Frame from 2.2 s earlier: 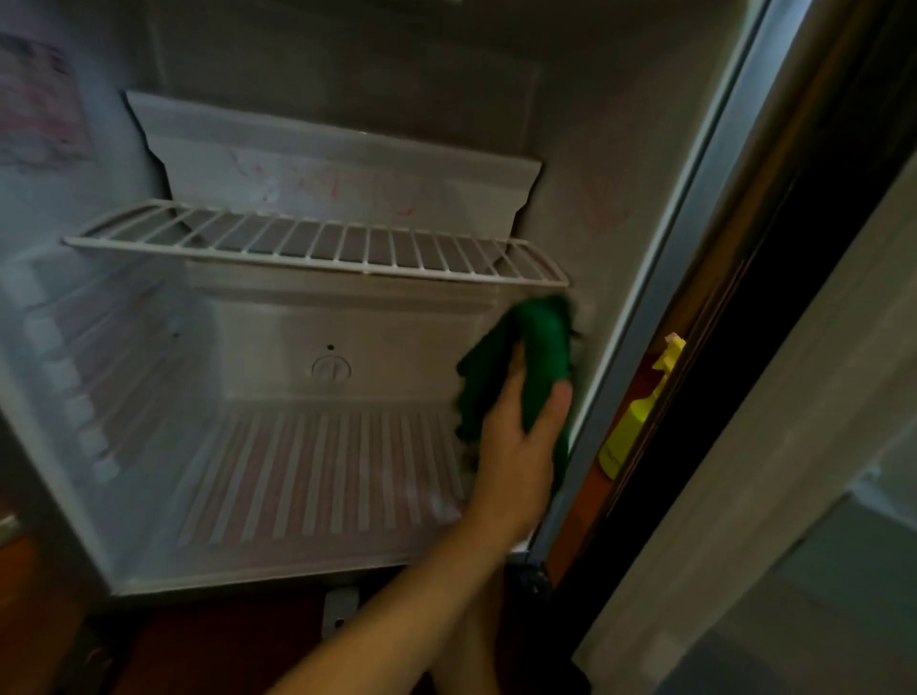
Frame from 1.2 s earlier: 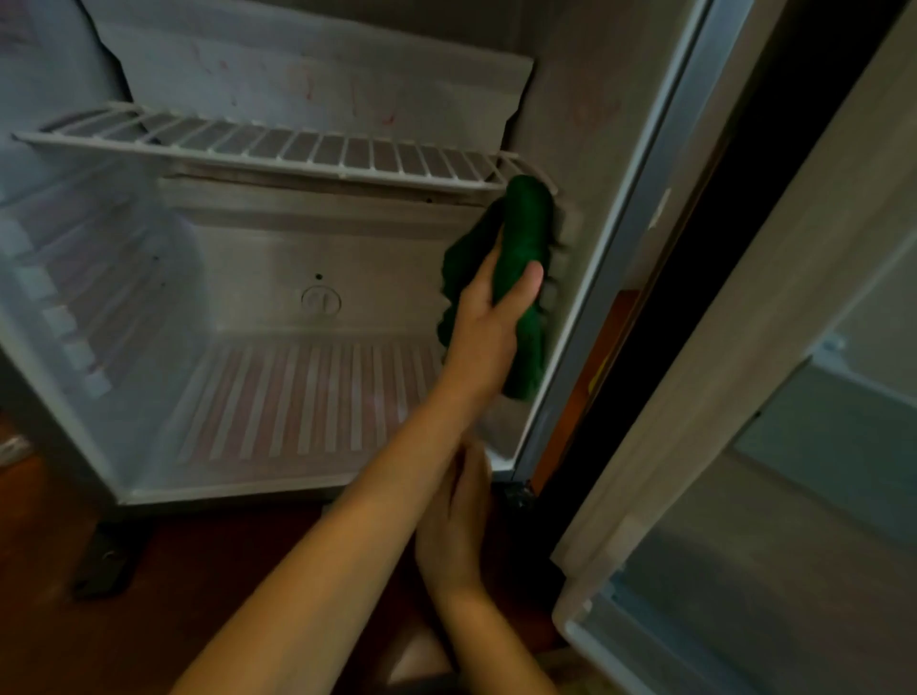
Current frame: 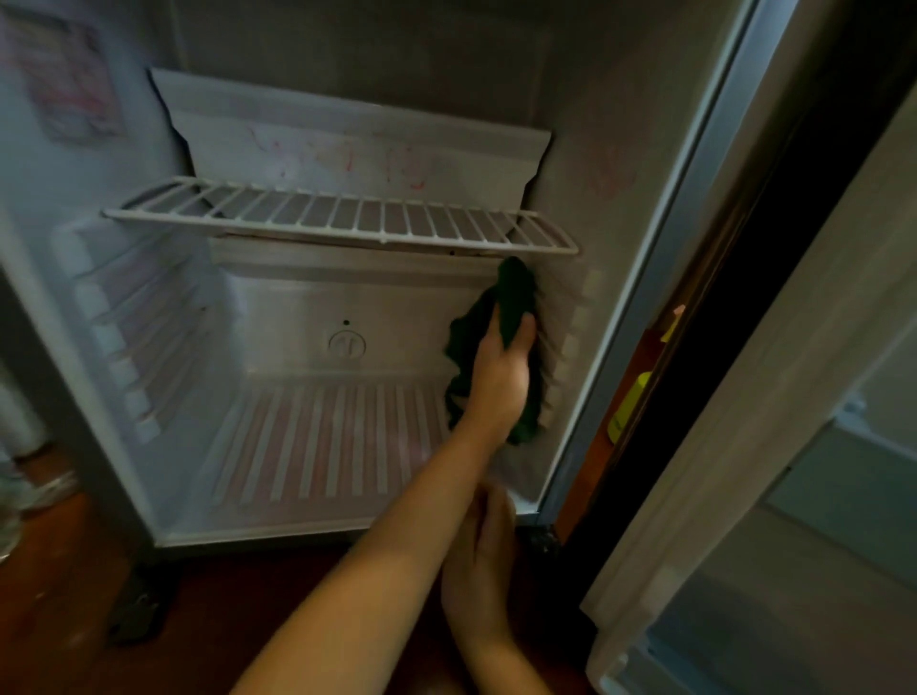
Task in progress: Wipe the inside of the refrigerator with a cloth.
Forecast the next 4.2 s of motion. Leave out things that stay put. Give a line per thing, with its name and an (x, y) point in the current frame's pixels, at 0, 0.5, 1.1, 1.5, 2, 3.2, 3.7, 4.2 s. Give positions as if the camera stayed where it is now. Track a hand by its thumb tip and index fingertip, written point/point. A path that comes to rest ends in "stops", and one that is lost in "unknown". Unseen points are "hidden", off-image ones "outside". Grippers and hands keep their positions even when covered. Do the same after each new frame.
green cloth: hidden hidden (348, 633) (246, 397) (203, 349) (292, 318) (290, 361) (316, 322)

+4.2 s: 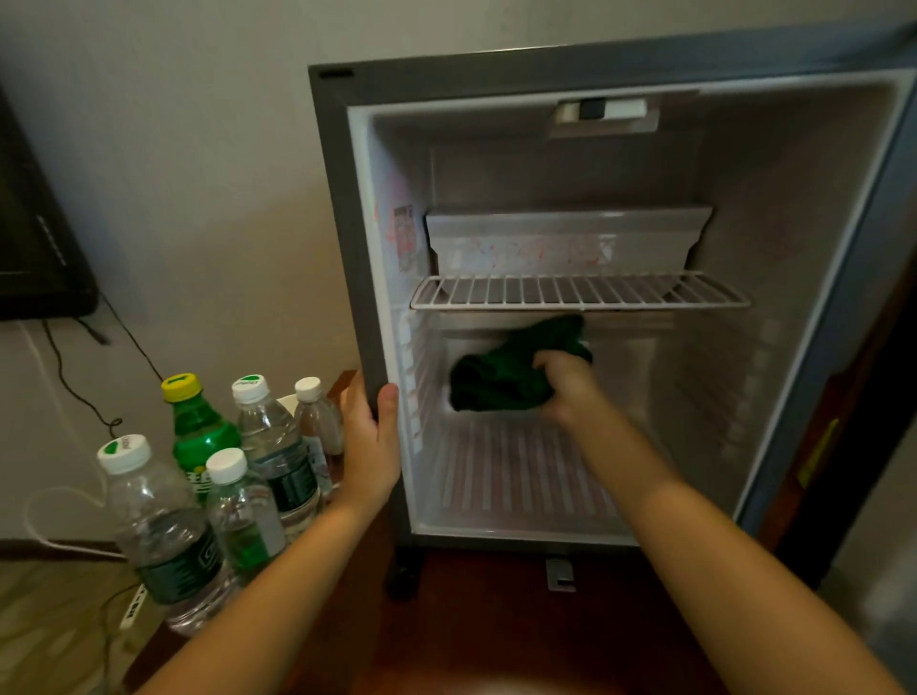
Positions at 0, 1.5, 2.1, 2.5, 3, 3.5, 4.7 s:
green cloth: (513, 370) (462, 286) (550, 313) (585, 305) (585, 288) (590, 296) (666, 300)
left hand: (386, 380)/(387, 367) (439, 387)/(418, 340) (438, 309)/(449, 270) (483, 282)/(488, 289) (485, 295)/(477, 325) (476, 315)/(473, 324) (488, 281)/(477, 298)
right hand: (517, 370)/(509, 362) (451, 336)/(431, 251) (555, 301)/(546, 292) (540, 383)/(537, 269) (552, 300)/(533, 265) (557, 307)/(530, 274) (625, 320)/(614, 259)

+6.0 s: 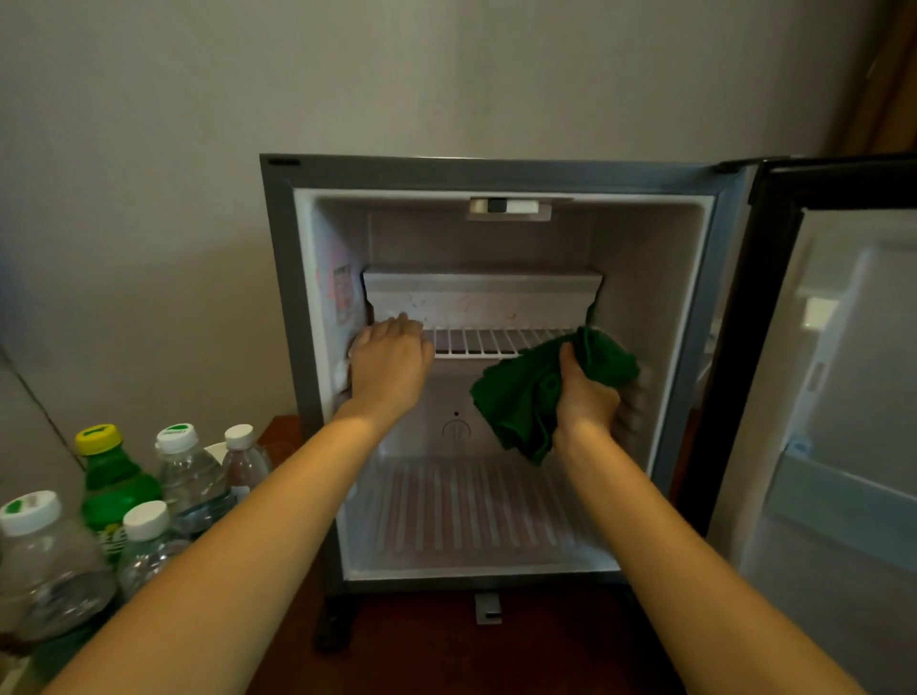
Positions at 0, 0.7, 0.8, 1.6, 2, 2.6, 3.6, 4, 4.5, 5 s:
green cloth: (545, 387) (433, 351) (476, 356) (554, 360) (414, 343) (578, 345) (334, 283) (342, 297) (351, 285) (373, 273)
left hand: (420, 334)/(414, 322) (349, 359)/(272, 316) (348, 359)/(282, 317) (346, 362)/(291, 317) (347, 364)/(284, 315) (350, 368)/(287, 317) (331, 372)/(325, 358) (338, 367)/(328, 345) (349, 362)/(322, 335) (349, 364)/(314, 339)
right hand: (559, 348)/(566, 361) (432, 367)/(395, 318) (463, 371)/(429, 318) (529, 327)/(534, 308) (415, 343)/(408, 337) (538, 324)/(548, 323) (293, 255)/(302, 267) (313, 282)/(307, 287) (330, 288)/(337, 267) (380, 230)/(377, 229)

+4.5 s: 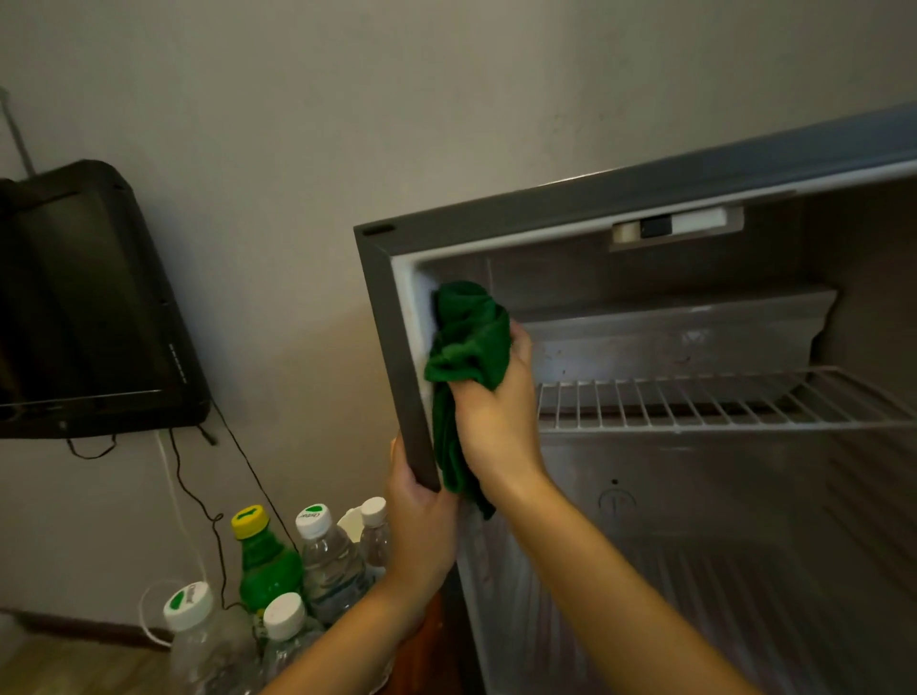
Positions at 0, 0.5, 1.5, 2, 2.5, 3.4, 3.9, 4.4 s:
green cloth: (466, 358) (497, 327) (489, 315) (453, 348) (434, 366) (484, 383) (607, 404) (737, 344)
left hand: (472, 449)/(441, 413) (472, 449)/(434, 415) (469, 448)/(431, 412) (467, 446)/(440, 416) (464, 461)/(447, 434) (465, 447)/(429, 412) (474, 449)/(434, 416) (471, 448)/(423, 412)
right hand: (443, 363)/(447, 341) (501, 279)/(498, 276) (495, 281)/(496, 278) (445, 359)/(440, 346) (418, 425)/(431, 315) (474, 367)/(462, 365) (633, 359)/(636, 335) (687, 376)/(703, 278)

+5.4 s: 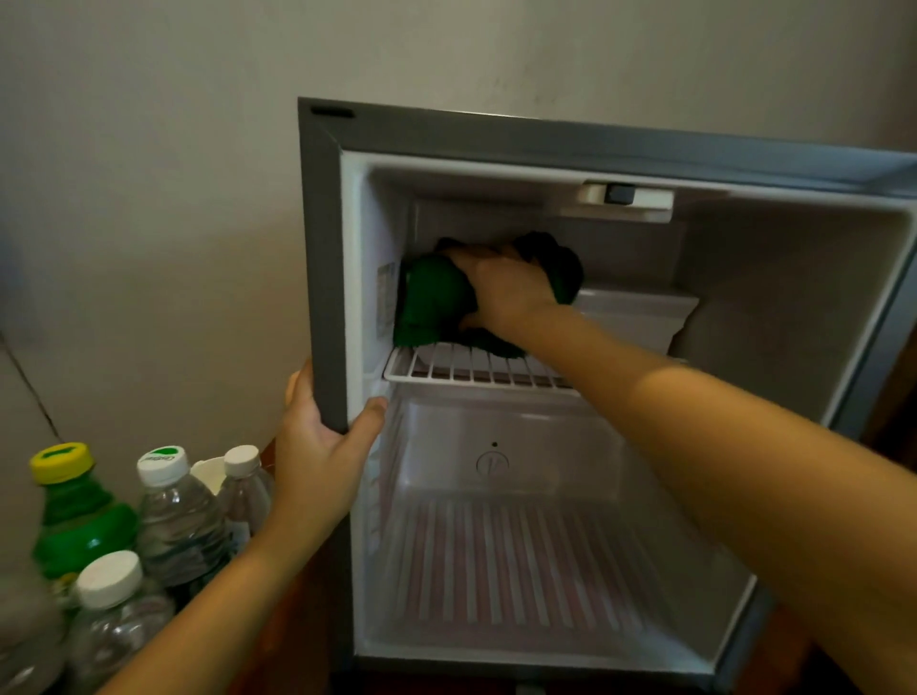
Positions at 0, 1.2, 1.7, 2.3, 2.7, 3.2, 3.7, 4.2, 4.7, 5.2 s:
green cloth: (476, 292) (586, 304) (513, 292) (467, 285) (478, 289) (473, 288) (641, 308) (474, 289) (604, 301) (551, 300)
right hand: (453, 322)/(441, 246) (522, 312)/(546, 271) (483, 297)/(480, 263) (432, 283)/(425, 263) (451, 292)/(452, 269) (429, 296)/(432, 269) (607, 296)/(605, 282) (431, 302)/(441, 273) (536, 321)/(557, 277) (509, 315)/(507, 275)

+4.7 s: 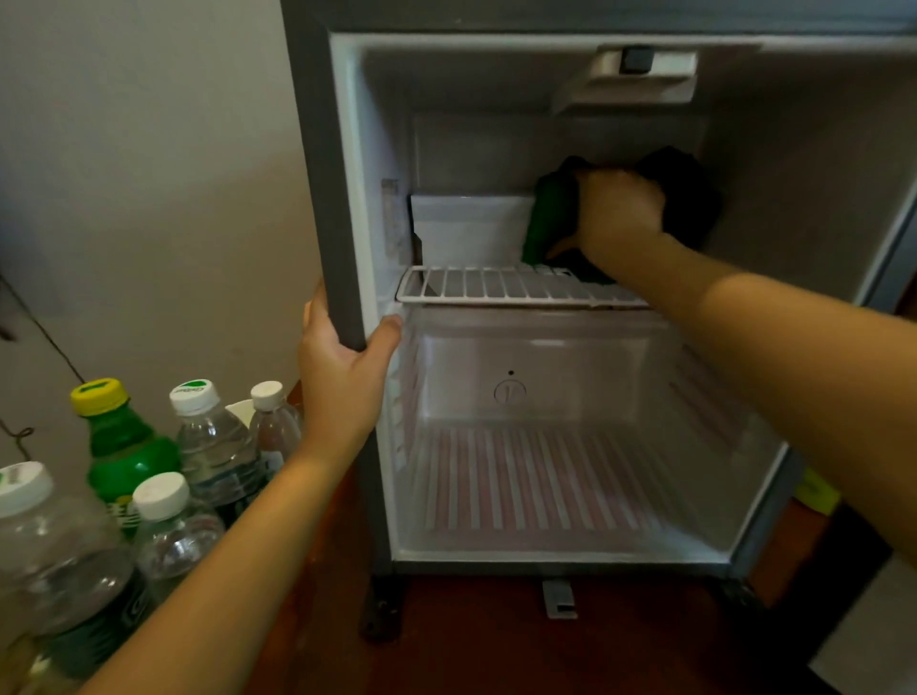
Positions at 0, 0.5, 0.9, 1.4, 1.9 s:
green cloth: (619, 212) (563, 215) (691, 231) (687, 326) (588, 411)
left hand: (395, 313)/(353, 269) (399, 315)/(354, 275) (408, 314)/(331, 265) (580, 264)/(596, 308) (497, 285)/(555, 317)
right hand: (548, 241)/(569, 192) (520, 234)/(516, 194) (649, 230)/(648, 224) (730, 231)/(653, 249) (683, 350)/(651, 335)

